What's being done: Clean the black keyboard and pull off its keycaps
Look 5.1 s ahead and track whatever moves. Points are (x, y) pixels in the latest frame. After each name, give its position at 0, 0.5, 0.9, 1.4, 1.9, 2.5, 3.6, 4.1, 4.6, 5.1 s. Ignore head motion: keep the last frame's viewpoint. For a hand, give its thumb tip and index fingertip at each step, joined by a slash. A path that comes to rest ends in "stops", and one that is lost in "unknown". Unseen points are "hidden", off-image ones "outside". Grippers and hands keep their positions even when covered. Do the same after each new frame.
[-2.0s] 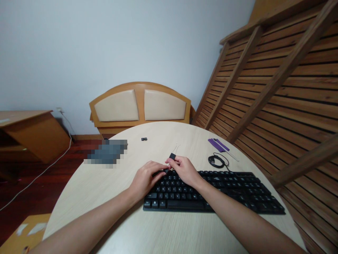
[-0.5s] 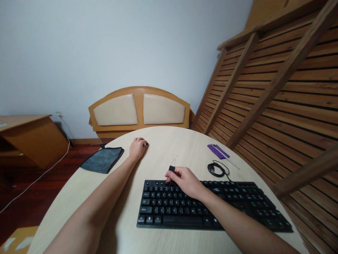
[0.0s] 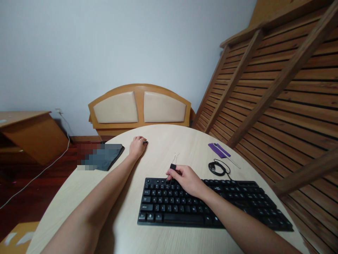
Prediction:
black wire keycap puller: (173, 167) (174, 166) (173, 163) (167, 162) (164, 171) (169, 163) stops
black keycap: hidden hidden hidden hidden hidden (161, 180) (162, 179) (162, 181) (162, 182) (159, 169)
left hand: (145, 143)/(147, 141) (146, 144)/(147, 141) (152, 158)/(154, 153) (151, 173)/(156, 168) (154, 180)/(158, 175) (161, 181)/(160, 174) (161, 179)/(162, 178) (162, 182)/(166, 178) (163, 183)/(168, 179) (158, 170)/(161, 166)
right hand: (168, 170)/(167, 177) (168, 167)/(167, 175) (167, 165)/(165, 169) (162, 165)/(160, 171) (159, 173)/(162, 182) (164, 166)/(163, 173) (164, 165)/(165, 177) (164, 166)/(165, 177) (163, 167)/(161, 174) (164, 164)/(164, 176)

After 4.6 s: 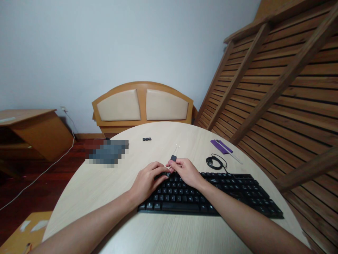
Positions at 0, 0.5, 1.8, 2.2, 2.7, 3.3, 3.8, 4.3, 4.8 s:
black wire keycap puller: (173, 158) (174, 158) (172, 158) (172, 159) (175, 156) (174, 160) (177, 160) (174, 165) (174, 162)
black keycap: (167, 174) (163, 162) (153, 139) stops
left hand: (167, 176)/(171, 172) (162, 164)/(165, 160) (152, 140)/(153, 138) (152, 140)/(153, 138) (159, 142)/(158, 138) (166, 171)/(169, 171) (170, 175)/(170, 175) stops
right hand: (167, 161)/(165, 168) (168, 158)/(167, 170) (167, 159)/(167, 172) (167, 159)/(167, 172) (170, 156)/(167, 163) (170, 165)/(173, 172) (171, 164)/(170, 170) (169, 168)/(170, 176) (171, 165)/(173, 174)

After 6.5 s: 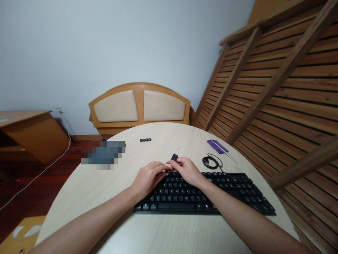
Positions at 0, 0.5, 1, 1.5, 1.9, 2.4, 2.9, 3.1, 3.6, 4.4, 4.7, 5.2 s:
black keycap: (168, 171) (160, 151) (156, 140) (153, 140) stops
left hand: (167, 174)/(172, 171) (166, 171)/(172, 168) (155, 142)/(157, 141) (153, 140)/(154, 139) (153, 140)/(153, 138) (152, 140)/(152, 138) (152, 140)/(152, 139) (151, 140)/(152, 139) (157, 146)/(158, 143) (168, 179)/(167, 176) stops
right hand: (168, 162)/(166, 165) (168, 161)/(168, 169) (167, 161)/(167, 170) (167, 161)/(166, 170) (167, 162)/(167, 170) (166, 162)/(166, 170) (166, 162)/(166, 170) (167, 162)/(167, 170) (169, 159)/(169, 166) (170, 166)/(172, 173) (168, 167)/(175, 177) (169, 166)/(171, 173)

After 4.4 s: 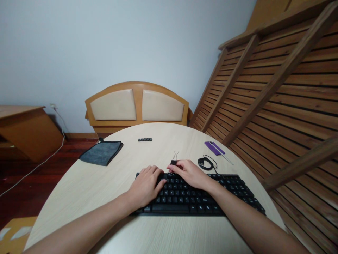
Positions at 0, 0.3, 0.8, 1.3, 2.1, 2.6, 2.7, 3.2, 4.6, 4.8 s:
black wire keycap puller: (174, 162) (172, 164) (173, 162) (173, 159) (173, 160) (173, 160) (172, 161) (173, 160) (176, 162) (182, 159)
black keycap: hidden hidden hidden (168, 173) (167, 174) (169, 175) (169, 175) (160, 147) (154, 139) (153, 139)
left hand: (166, 180)/(165, 176) (165, 180)/(165, 176) (166, 180)/(166, 176) (166, 178)/(165, 172) (164, 175)/(167, 173) (165, 177)/(170, 173) (166, 178)/(170, 173) (157, 150)/(159, 147) (152, 140)/(154, 138) (154, 141)/(155, 137)
right hand: (169, 167)/(170, 174) (167, 167)/(173, 177) (168, 166)/(169, 173) (167, 164)/(165, 167) (167, 164)/(166, 171) (166, 165)/(163, 170) (166, 165)/(164, 172) (167, 164)/(171, 173) (170, 165)/(171, 174) (175, 162)/(175, 170)

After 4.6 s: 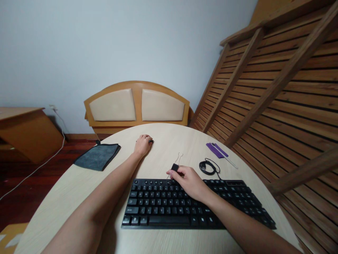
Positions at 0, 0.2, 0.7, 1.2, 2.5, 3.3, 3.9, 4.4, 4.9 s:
black wire keycap puller: (175, 167) (181, 165) (179, 166) (173, 165) (174, 169) (173, 169) (171, 169) (174, 170) (176, 170)
left hand: (151, 142)/(153, 140) (152, 143)/(154, 139) (171, 181)/(169, 175) (165, 186)/(164, 182) (163, 189)/(162, 186) (163, 188)/(162, 186) (163, 188)/(162, 184) (164, 186)/(164, 182) (163, 186)/(166, 183)
right hand: (168, 171)/(170, 180) (174, 168)/(174, 176) (173, 170)/(173, 179) (168, 168)/(165, 174) (168, 172)/(168, 181) (168, 171)/(166, 179) (167, 172)/(167, 182) (167, 174)/(165, 181) (168, 173)/(167, 184)

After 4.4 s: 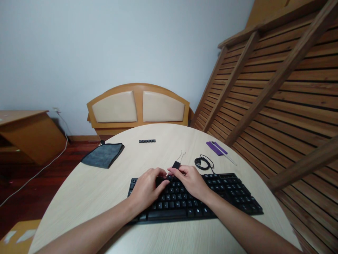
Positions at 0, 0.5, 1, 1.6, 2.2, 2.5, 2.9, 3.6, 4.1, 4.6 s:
black keycap: (170, 177) (171, 179) (172, 183) (172, 183) (172, 170) (160, 143) (159, 137) stops
left hand: (167, 181)/(167, 177) (166, 180)/(169, 178) (169, 184)/(174, 181) (169, 185)/(173, 180) (167, 171)/(169, 171) (158, 146)/(160, 144) (158, 140)/(160, 139) stops
right hand: (170, 169)/(168, 176) (170, 168)/(170, 178) (170, 170)/(170, 177) (169, 171)/(171, 178) (171, 167)/(173, 168) (174, 168)/(175, 169) (174, 169)/(175, 170) stops

